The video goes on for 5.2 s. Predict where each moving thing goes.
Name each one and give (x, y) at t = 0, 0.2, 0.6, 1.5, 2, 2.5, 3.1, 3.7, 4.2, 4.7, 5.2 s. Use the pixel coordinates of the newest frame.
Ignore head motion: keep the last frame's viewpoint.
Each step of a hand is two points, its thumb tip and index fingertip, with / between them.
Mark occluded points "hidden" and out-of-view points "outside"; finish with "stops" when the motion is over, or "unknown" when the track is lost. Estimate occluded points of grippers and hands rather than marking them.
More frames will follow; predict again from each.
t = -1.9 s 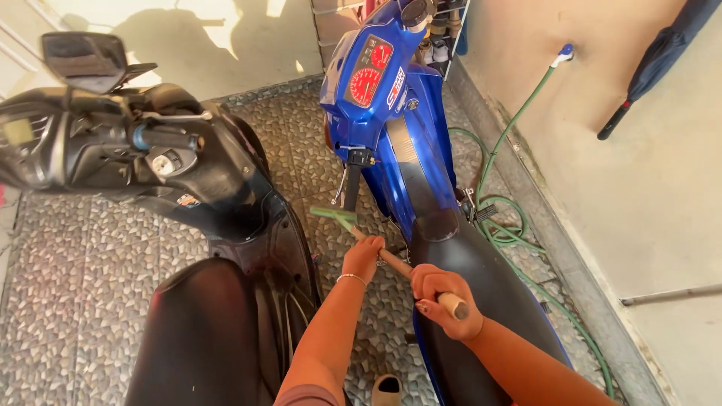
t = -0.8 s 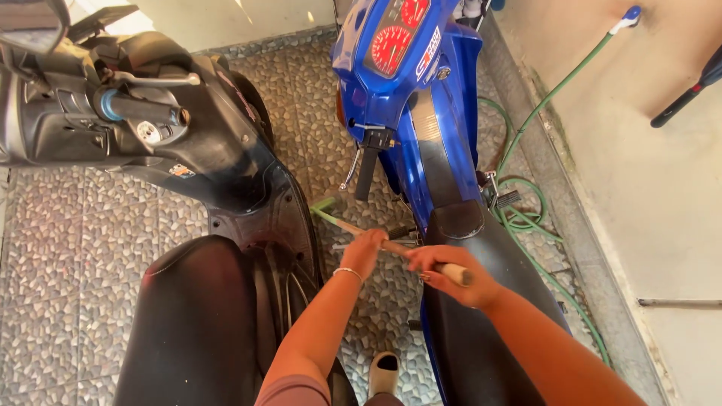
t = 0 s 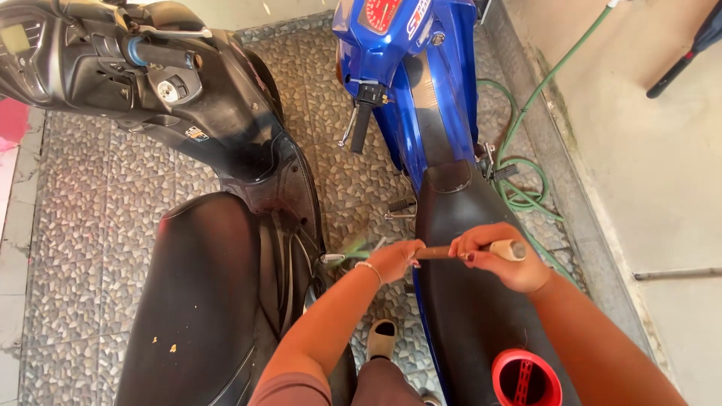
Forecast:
green broom with wooden handle: (426, 254) (421, 237) (411, 258) (438, 328) (433, 340) (429, 349) (389, 357) (395, 405) outside outside outside
left hand: (412, 261)/(422, 255) (405, 239)/(413, 238) (401, 255)/(403, 249) (424, 317)/(433, 310) (427, 334)/(430, 329) (417, 336)/(426, 330) (376, 341)/(385, 333) (379, 378)/(390, 365) outside/(390, 400) outside outside
right hand: (469, 261)/(480, 266) (458, 266)/(468, 271) (434, 294)/(444, 293) (459, 372)/(457, 368) (449, 366)/(450, 374) (449, 384)/(445, 389) outside outside outside outside outside

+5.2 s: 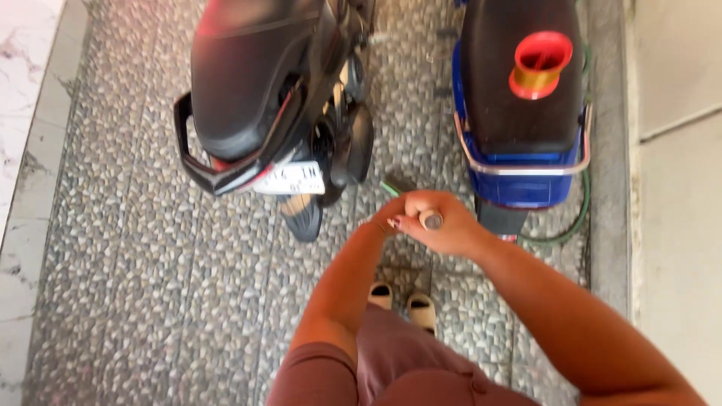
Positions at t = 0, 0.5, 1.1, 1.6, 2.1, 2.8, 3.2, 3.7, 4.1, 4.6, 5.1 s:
green broom with wooden handle: (411, 206) (357, 251) (349, 268) (303, 286) (221, 308) (194, 308) (84, 354) outside (48, 393) outside outside
left hand: (422, 233)/(428, 226) (358, 260)/(359, 250) (337, 269)/(341, 259) (300, 288)/(307, 277) (245, 301)/(253, 290) (236, 299)/(245, 294) (134, 338)/(141, 329) (57, 370)/(55, 355) (130, 347)/(138, 343) (68, 394)/(74, 384) outside
right hand: (399, 227)/(419, 230) (342, 263)/(362, 265) (320, 289)/(342, 288) (262, 315)/(283, 319) (191, 322)/(210, 332) (119, 341)/(131, 345) outside/(2, 394) outside outside outside outside

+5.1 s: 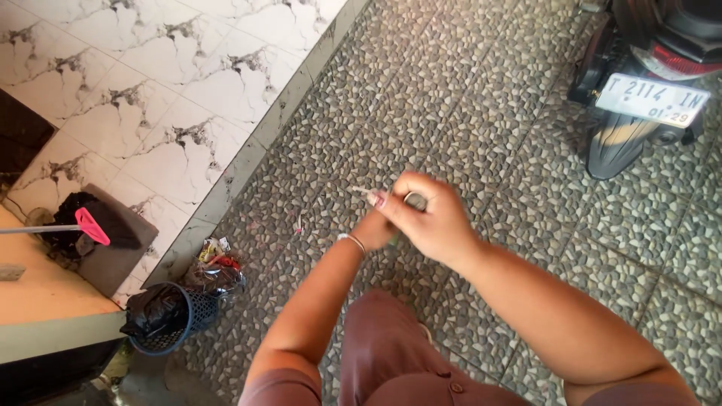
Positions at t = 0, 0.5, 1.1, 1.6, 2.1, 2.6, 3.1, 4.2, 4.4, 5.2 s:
green broom with wooden handle: (406, 201) (382, 229) (328, 226) (346, 220) (336, 226) (283, 246) (293, 234) (316, 222) (321, 228) (352, 221)
left hand: (398, 224)/(409, 209) (395, 246)/(397, 241) (321, 232)/(325, 224) (366, 229)/(374, 218) (346, 238)/(357, 227) (285, 250)/(293, 238) (303, 239)/(308, 231) (348, 239)/(357, 228) (353, 236)/(357, 229) (357, 231)/(362, 228)
right hand: (381, 202)/(397, 212) (358, 237)/(369, 241) (303, 234)/(318, 236) (313, 236)/(335, 246) (319, 242)/(331, 244) (285, 252)/(298, 252) (289, 272)/(302, 264) (272, 223)/(295, 228) (290, 229)/(304, 233) (310, 218)/(327, 229)

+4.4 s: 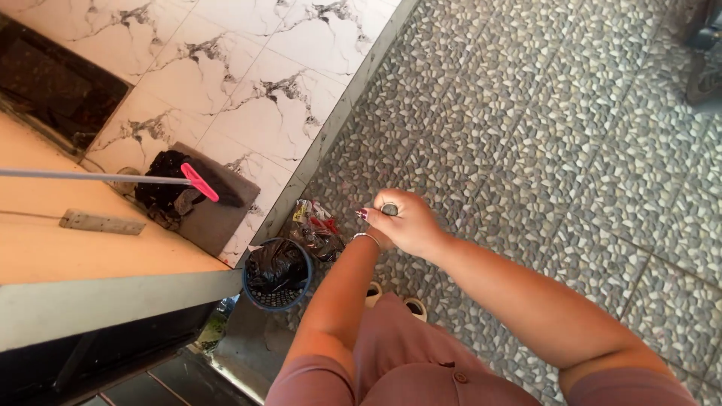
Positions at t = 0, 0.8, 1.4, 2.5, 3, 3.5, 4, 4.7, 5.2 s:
green broom with wooden handle: (387, 211) (425, 203) (473, 261) (463, 243) (492, 206) (581, 170) outside outside outside
left hand: (414, 218)/(418, 210) (421, 213)/(425, 209) (473, 280)/(486, 274) (447, 242)/(449, 238) (480, 215)/(496, 203) (552, 186)/(569, 178) (690, 173)/(698, 169) outside outside
right hand: (365, 213)/(378, 217) (397, 202)/(415, 213) (437, 265)/(443, 275) (454, 248)/(468, 258) (487, 210)/(510, 217) (612, 137)/(615, 154) outside outside outside

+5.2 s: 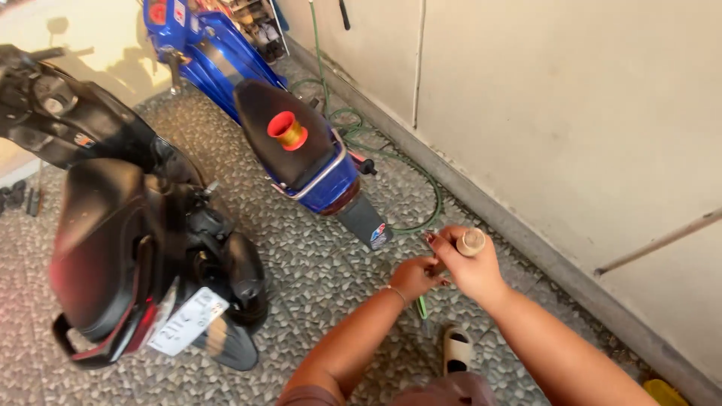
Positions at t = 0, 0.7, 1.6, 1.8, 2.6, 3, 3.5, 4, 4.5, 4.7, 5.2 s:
green broom with wooden handle: (437, 268) (467, 152) (393, 64) (396, 82) (404, 67) (417, 60) (418, 97) (499, 132) (539, 145) (527, 178) (555, 170)
left hand: (444, 280)/(439, 268) (460, 169)/(458, 167) (388, 93)/(391, 92) (390, 105)/(393, 102) (402, 90)/(402, 83) (421, 78)/(418, 79) (414, 127)/(409, 128) (483, 158)/(491, 155) (515, 172)/(523, 171) (510, 202)/(515, 199) (536, 193)/(538, 193)
right hand: (435, 240)/(441, 252) (468, 112)/(480, 124) (408, 33)/(415, 37) (408, 56)/(415, 58) (411, 44)/(419, 45) (419, 44)/(430, 45) (436, 64)/(442, 64) (514, 105)/(523, 110) (571, 110)/(571, 118) (557, 155)/(568, 159) (588, 149)/(602, 155)

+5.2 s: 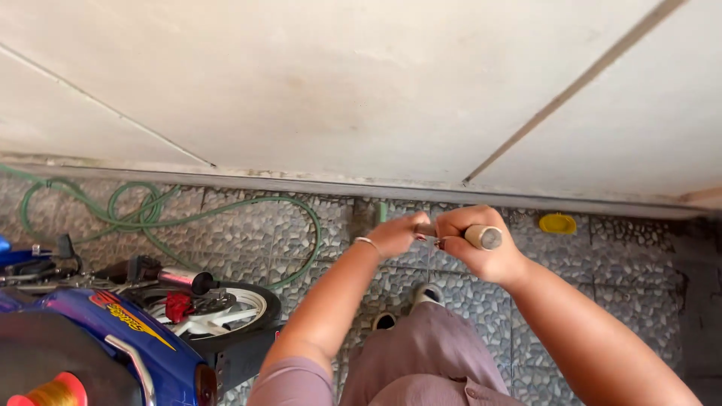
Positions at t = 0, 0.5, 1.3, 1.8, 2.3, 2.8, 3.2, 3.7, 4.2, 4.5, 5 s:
green broom with wooden handle: (426, 230) (437, 259) (541, 318) (549, 335) (580, 386) (553, 370) (586, 396) (551, 378) outside outside outside
left hand: (422, 232)/(424, 229) (423, 243)/(425, 249) (506, 304)/(507, 298) (528, 312)/(531, 309) (544, 349)/(556, 344) (528, 335)/(533, 337) (551, 358)/(560, 354) (529, 340)/(538, 342) outside outside outside
right hand: (445, 244)/(463, 248) (463, 289)/(474, 292) (641, 369)/(635, 377) (585, 383)/outside outside outside outside outside outside outside outside

